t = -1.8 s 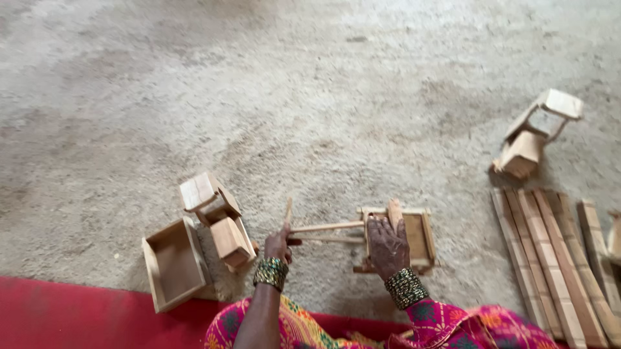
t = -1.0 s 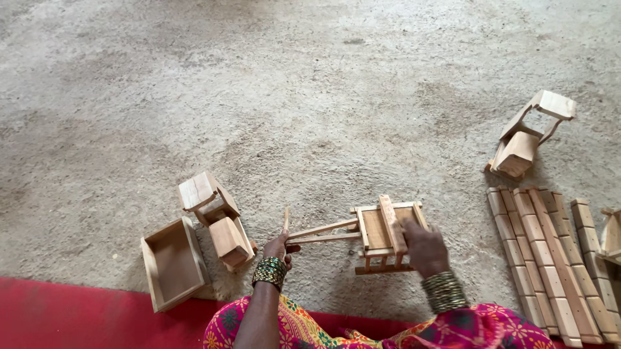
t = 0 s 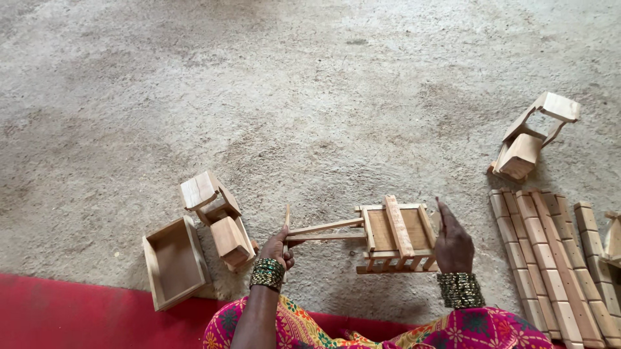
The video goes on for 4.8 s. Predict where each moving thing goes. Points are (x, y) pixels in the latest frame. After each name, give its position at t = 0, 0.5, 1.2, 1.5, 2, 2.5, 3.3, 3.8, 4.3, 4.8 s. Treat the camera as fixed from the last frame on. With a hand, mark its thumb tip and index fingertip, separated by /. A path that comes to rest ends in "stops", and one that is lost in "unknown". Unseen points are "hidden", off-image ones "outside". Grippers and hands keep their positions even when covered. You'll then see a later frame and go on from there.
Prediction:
wooden toy bullock cart: (379, 231) (377, 230) (374, 225) (375, 225) (374, 224) (382, 223) (397, 233) (406, 231) (409, 225) (407, 233)
piece of reddish sandpaper: hidden hidden hidden hidden hidden hidden (304, 224) (328, 210) (382, 208) (312, 219)
left hand: (285, 226)/(289, 234) (284, 230)/(288, 235) (282, 234)/(288, 237) (283, 232)/(289, 237) (284, 231)/(291, 237) (288, 227)/(304, 231) (297, 223)/(308, 225) (307, 211)/(321, 213) (306, 204)/(321, 205) (303, 215)/(321, 214)
right hand: (440, 220)/(440, 202) (416, 241)/(412, 229) (380, 243)/(376, 234) (381, 251)/(376, 239) (390, 247)/(378, 234) (381, 250)/(372, 238) (318, 241)/(306, 224) (344, 230)/(332, 210) (386, 237)/(384, 213) (327, 239)/(314, 222)

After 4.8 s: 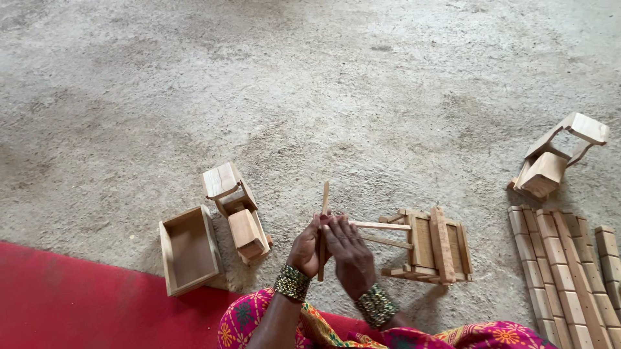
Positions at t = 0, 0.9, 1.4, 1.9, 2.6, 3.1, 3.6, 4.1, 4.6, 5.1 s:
wooden toy bullock cart: (419, 242) (423, 242) (424, 238) (422, 236) (403, 242) (398, 243) (403, 249) (410, 247) stops
piece of reddish sandpaper: (325, 220) (359, 220) (377, 220) (446, 215) (432, 221) (422, 225) (418, 151) (445, 187) (457, 188) (433, 197)
left hand: (315, 215)/(334, 216) (310, 215)/(349, 215) (339, 228)/(338, 207) (353, 195)/(358, 179) (383, 169)/(402, 169) (396, 180)/(404, 178) (416, 176)/(431, 172) (421, 190)/(430, 185) (425, 195)/(430, 195) (412, 203)/(403, 212)
right hand: (338, 241)/(327, 223) (344, 255)/(326, 239) (399, 246)/(381, 222) (445, 241)/(444, 218) (413, 244)/(417, 219) (431, 239)/(434, 215) (421, 175)/(417, 154) (453, 195)/(454, 179) (475, 193)/(471, 176) (447, 196)/(439, 187)

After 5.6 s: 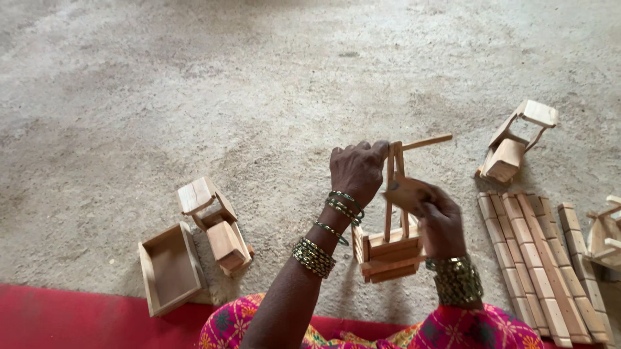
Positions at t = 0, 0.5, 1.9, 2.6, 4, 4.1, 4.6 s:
wooden toy bullock cart: (391, 246) (379, 245) (383, 239) (379, 239) (380, 234) stops
piece of reddish sandpaper: (407, 196) (381, 159) hidden (390, 222) (401, 233) (406, 231) (382, 240)
left hand: (376, 153)/(385, 149) (365, 153)/(379, 141) (347, 151)/(366, 133) (346, 155)/(365, 138) (341, 149)/(357, 133) stops
right hand: (422, 196)/(416, 182) (388, 185)/(373, 165) (406, 212)/(403, 202) (388, 221)/(389, 210) (400, 236)/(411, 218) (406, 238)/(416, 219) (382, 248)/(385, 238)

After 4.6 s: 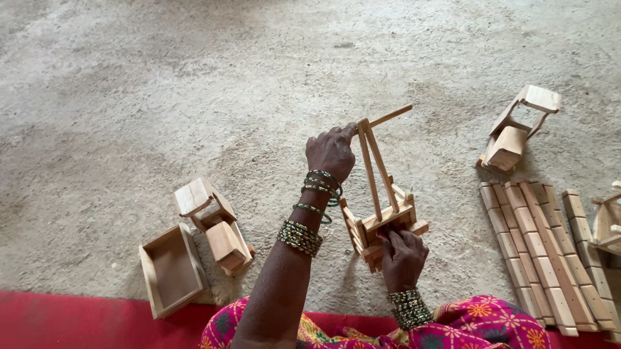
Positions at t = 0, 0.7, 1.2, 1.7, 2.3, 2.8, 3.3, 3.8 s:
wooden toy bullock cart: (381, 225) (385, 227) (381, 226) (376, 234) (376, 231) (366, 229) (364, 221) (355, 217)
piece of reddish sandpaper: (384, 233) (408, 227) (426, 222) (405, 232) (410, 228) (407, 228) (350, 242) (363, 250)
left hand: (338, 146)/(353, 124) (338, 147)/(355, 126) (331, 147)/(345, 130) (329, 187)/(299, 167) (347, 249)/(353, 248) (343, 252)/(344, 242) (350, 255)/(352, 246) (344, 250)/(344, 238)
right hand: (384, 241)/(387, 231) (415, 230)/(412, 227) (433, 221)/(433, 219) (403, 236)/(399, 226) (406, 231)/(402, 221) (407, 230)/(399, 226) (360, 243)/(358, 224) (375, 250)/(373, 236)

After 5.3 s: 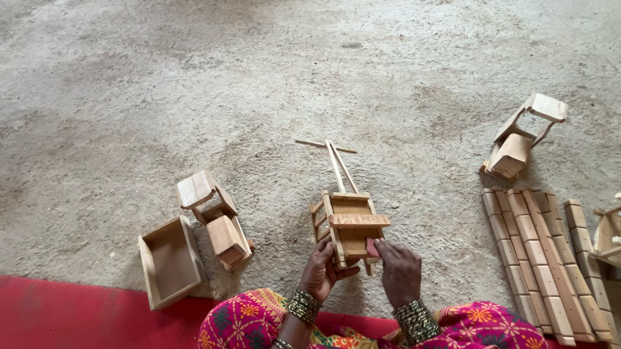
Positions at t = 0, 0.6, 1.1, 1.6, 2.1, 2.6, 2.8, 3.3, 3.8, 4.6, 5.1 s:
wooden toy bullock cart: (352, 214) (356, 220) (354, 222) (356, 222) (357, 221) (357, 221) (358, 221) (362, 225) (385, 239) (367, 240) (364, 249)
piece of reddish sandpaper: (374, 247) (375, 249) (374, 257) (359, 263) (385, 231) (380, 237) (362, 258) (405, 250) (428, 231) (400, 248) (402, 252)
left hand: (331, 242)/(339, 233) (331, 243)/(341, 239) (329, 243)/(339, 239) (334, 245)/(342, 241) (345, 254)/(342, 239) (345, 255)/(343, 240) (344, 254)/(340, 239) (341, 256)/(341, 239) (347, 271)/(354, 252) (327, 252)/(332, 240) (314, 243)/(325, 239)
right hand: (379, 250)/(377, 239) (380, 253)/(377, 242) (386, 261)/(379, 250) (373, 271)/(366, 255) (394, 232)/(391, 225) (392, 247)/(388, 231) (380, 264)/(373, 248) (415, 262)/(411, 250) (433, 234)/(427, 222) (405, 257)/(402, 240) (404, 258)/(396, 246)

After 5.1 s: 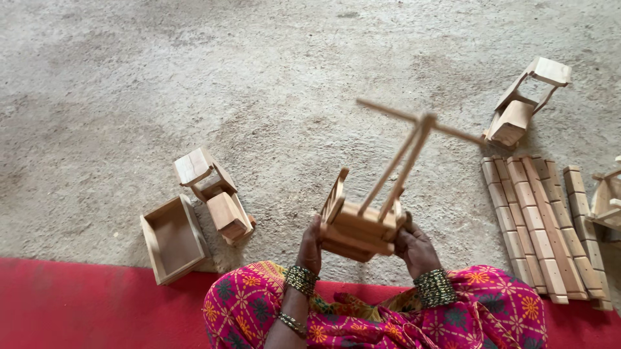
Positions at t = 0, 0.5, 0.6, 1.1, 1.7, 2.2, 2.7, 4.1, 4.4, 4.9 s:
wooden toy bullock cart: (364, 223) (360, 235) (361, 235) (360, 242) (356, 202) (356, 190) (360, 194) (359, 187) (361, 186) (371, 191)
piece of reddish sandpaper: (402, 225) hidden hidden hidden (395, 231) (429, 217) (397, 215) (489, 185) (457, 185) (512, 173)
left hand: (314, 219)/(326, 214) (310, 213)/(321, 223) (310, 214)/(321, 218) (323, 215)/(322, 205) (393, 207)/(377, 187) (374, 192)/(364, 168) (399, 201)/(383, 168) (367, 187)/(372, 161) (372, 178)/(379, 155) (381, 186)/(401, 174)
right hand: (403, 231)/(396, 220) (399, 245)/(395, 228) (395, 248)/(393, 224) (390, 234)/(386, 224) (398, 234)/(390, 222) (431, 220)/(439, 205) (399, 217)/(400, 208) (494, 194)/(492, 181) (474, 188)/(464, 176) (515, 175)/(511, 168)

